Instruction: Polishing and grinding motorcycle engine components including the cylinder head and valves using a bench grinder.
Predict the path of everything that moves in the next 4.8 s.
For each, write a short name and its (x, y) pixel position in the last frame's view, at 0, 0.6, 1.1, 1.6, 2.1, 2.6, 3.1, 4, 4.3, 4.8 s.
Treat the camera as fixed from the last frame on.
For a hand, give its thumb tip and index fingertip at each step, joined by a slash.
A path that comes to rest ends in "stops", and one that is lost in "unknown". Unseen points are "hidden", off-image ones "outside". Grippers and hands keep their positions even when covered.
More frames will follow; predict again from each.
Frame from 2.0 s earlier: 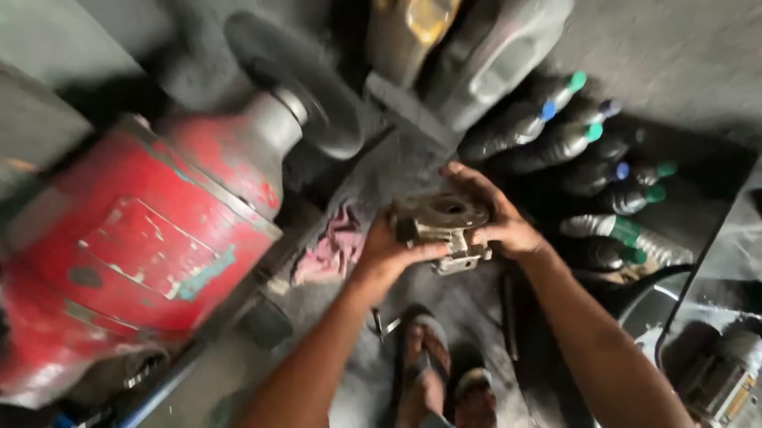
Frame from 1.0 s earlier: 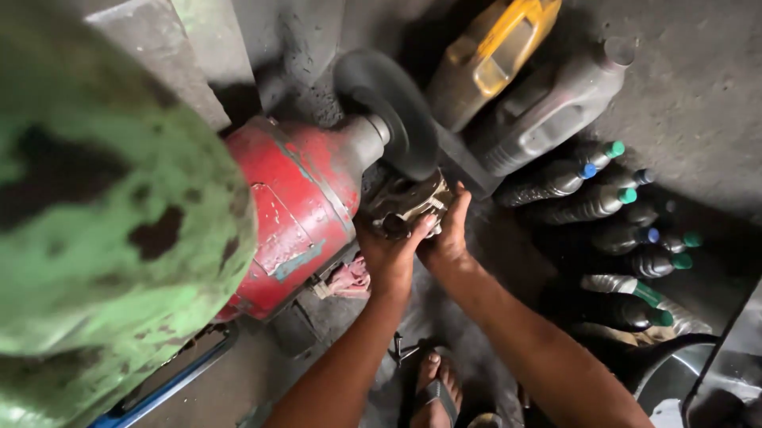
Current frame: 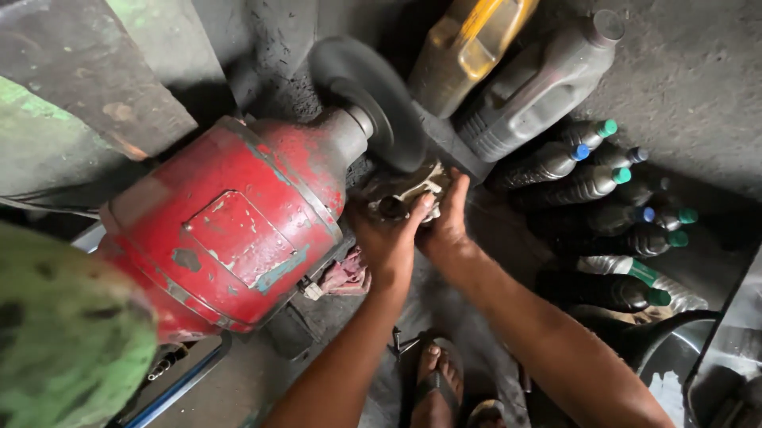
metal motorcycle cylinder head: (402, 194) (425, 186) (428, 179) (424, 182) (410, 201) (430, 187) (439, 184) (407, 205) (415, 186) (462, 192)
left hand: (426, 197)/(374, 179) (441, 203)/(400, 173) (439, 194)/(424, 166) (439, 203)/(401, 172) (443, 227)/(369, 195) (445, 208)/(406, 169) (452, 213)/(414, 162) (439, 236)/(371, 203) (435, 210)/(387, 174) (449, 252)/(420, 193)
right hand: (461, 170)/(410, 169) (485, 175)/(438, 164) (487, 175)/(445, 162) (487, 177)/(440, 163) (467, 185)/(423, 178) (487, 183)/(444, 168) (497, 189)/(456, 170) (466, 187)/(421, 181) (475, 174)/(430, 165) (519, 189)/(473, 175)

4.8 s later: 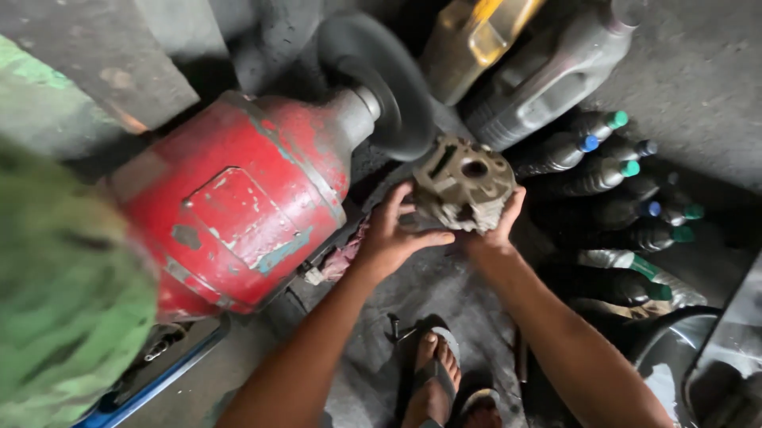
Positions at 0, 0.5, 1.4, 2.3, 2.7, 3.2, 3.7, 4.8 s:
metal motorcycle cylinder head: (466, 183) (443, 219) (412, 176) (401, 177) (426, 176) (422, 179) (461, 227) (414, 165)
left hand: (450, 243)/(423, 182) (454, 250)/(425, 192) (428, 180)/(403, 150) (428, 184)/(401, 161) (456, 197)/(396, 158) (460, 208)/(394, 163) (461, 271)/(428, 191) (438, 180)/(381, 156)
right hand: (523, 182)/(477, 166) (503, 181)/(452, 181) (464, 141)/(420, 141) (450, 149)/(408, 152) (481, 158)/(438, 154) (474, 163)/(433, 157) (513, 190)/(458, 188) (466, 145)/(425, 136)

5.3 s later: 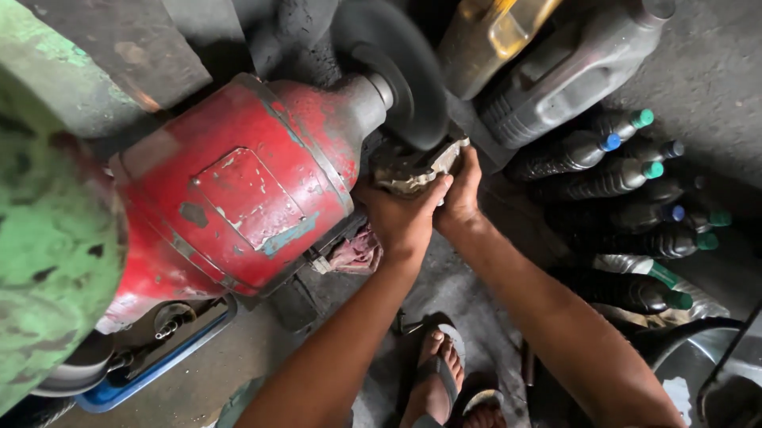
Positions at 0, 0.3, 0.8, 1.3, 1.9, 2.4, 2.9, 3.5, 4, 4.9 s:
metal motorcycle cylinder head: (419, 164) (432, 159) (419, 178) (448, 166) (447, 169) (453, 176) (410, 185) (452, 199) (448, 205) (412, 168)
left hand: (445, 176)/(371, 169) (453, 176)/(405, 155) (452, 202)/(375, 186) (465, 194)/(422, 156) (463, 191)/(431, 159) (472, 204)/(416, 163) (440, 209)/(366, 189) (472, 252)/(429, 208) (453, 239)/(408, 179) (442, 183)/(366, 154)
right hand: (469, 145)/(427, 138) (484, 138)/(446, 127) (472, 164)/(432, 160) (503, 162)/(463, 144) (499, 174)/(458, 152) (510, 181)/(465, 159) (467, 171)/(422, 163) (504, 173)/(463, 167) (501, 174)/(445, 176) (454, 147)/(403, 153)

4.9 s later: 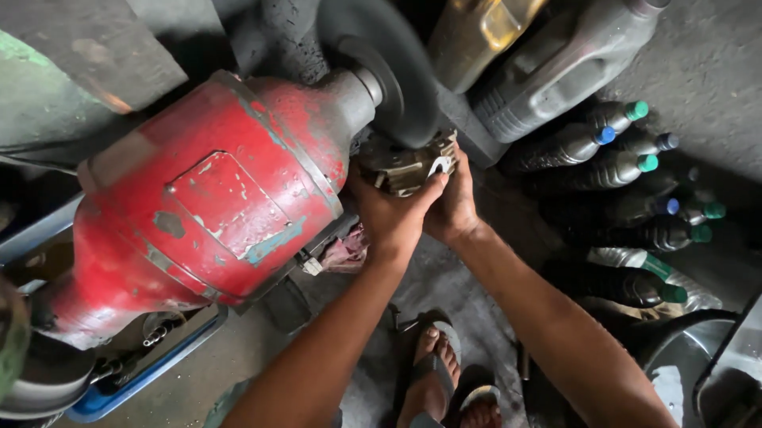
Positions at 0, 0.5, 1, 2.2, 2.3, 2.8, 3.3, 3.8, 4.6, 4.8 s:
metal motorcycle cylinder head: (410, 160) (441, 164) (483, 280) (500, 294) stops
shiny steel engine valve: hidden hidden hidden hidden (485, 255) (545, 228) (546, 224) (518, 235) (505, 240) (497, 246)
dark steel engine valve: hidden hidden hidden hidden (468, 253) (518, 207) (532, 218) (425, 278) hidden hidden
left hand: (441, 175)/(361, 146) (450, 189)/(395, 146) (455, 313)/(458, 251) (440, 281)/(433, 261) (456, 262)/(446, 251) (492, 220)/(494, 221) (493, 223)/(491, 220) (400, 278)/(396, 266) (116, 334)/(103, 328) (109, 324)/(88, 323)
right hand: (453, 137)/(400, 144) (496, 148)/(435, 151) (490, 255)/(477, 256) (453, 285)/(446, 285) (459, 271)/(445, 281) (508, 242)/(497, 237) (507, 241)/(498, 237) (504, 246)/(497, 240) (490, 247)/(487, 247) (486, 253)/(483, 252)

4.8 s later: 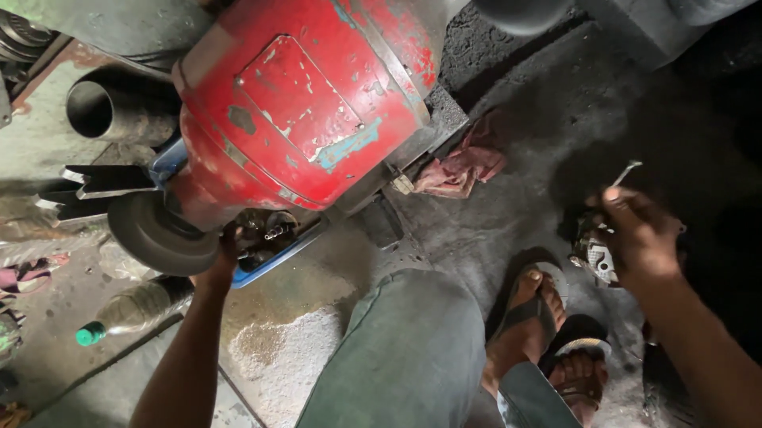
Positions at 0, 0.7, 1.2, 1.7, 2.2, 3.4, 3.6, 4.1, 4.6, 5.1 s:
shiny steel engine valve: (624, 175) (511, 226) (464, 204) (423, 234) (438, 237) (469, 197) (533, 121) (554, 38) (539, 33) (547, 33)
left hand: (234, 224)/(221, 221) (430, 236)/(426, 227) (453, 216)/(460, 221) (413, 237)/(422, 234) (294, 223)/(291, 221) (422, 210)/(422, 201) (514, 142)/(512, 138) (538, 67)/(534, 71) (514, 56)/(522, 63) (519, 53)/(525, 57)
right hand: (614, 193)/(610, 192) (513, 242)/(509, 244) (463, 214)/(468, 213) (422, 248)/(428, 240) (435, 246)/(439, 239) (472, 223)/(463, 211) (543, 126)/(511, 123) (553, 51)/(537, 60) (536, 47)/(523, 46) (542, 45)/(526, 48)

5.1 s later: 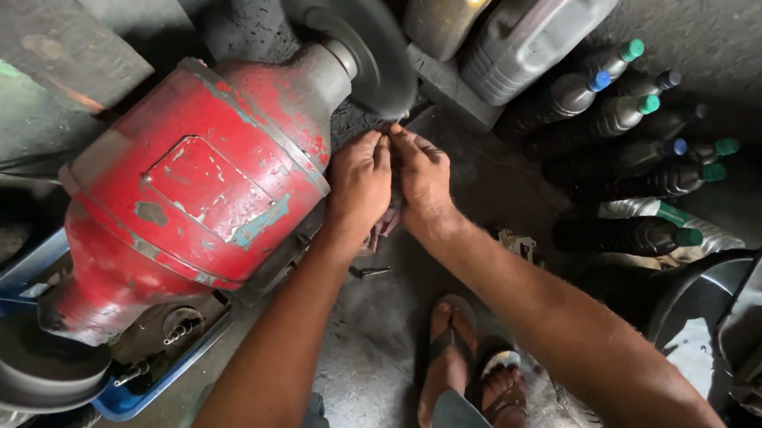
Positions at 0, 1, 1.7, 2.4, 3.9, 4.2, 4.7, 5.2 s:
left hand: (383, 136)/(389, 138) (382, 135)/(391, 160) (377, 142)/(376, 145) (378, 134)/(392, 157) (373, 133)/(390, 159) (375, 136)/(391, 147) (378, 143)/(384, 152) (377, 144)/(382, 143)
right hand: (399, 129)/(388, 131) (396, 131)/(393, 153) (390, 131)/(379, 136) (397, 129)/(389, 151) (396, 132)/(391, 154) (393, 129)/(385, 145) (390, 130)/(378, 138) (393, 132)/(378, 134)

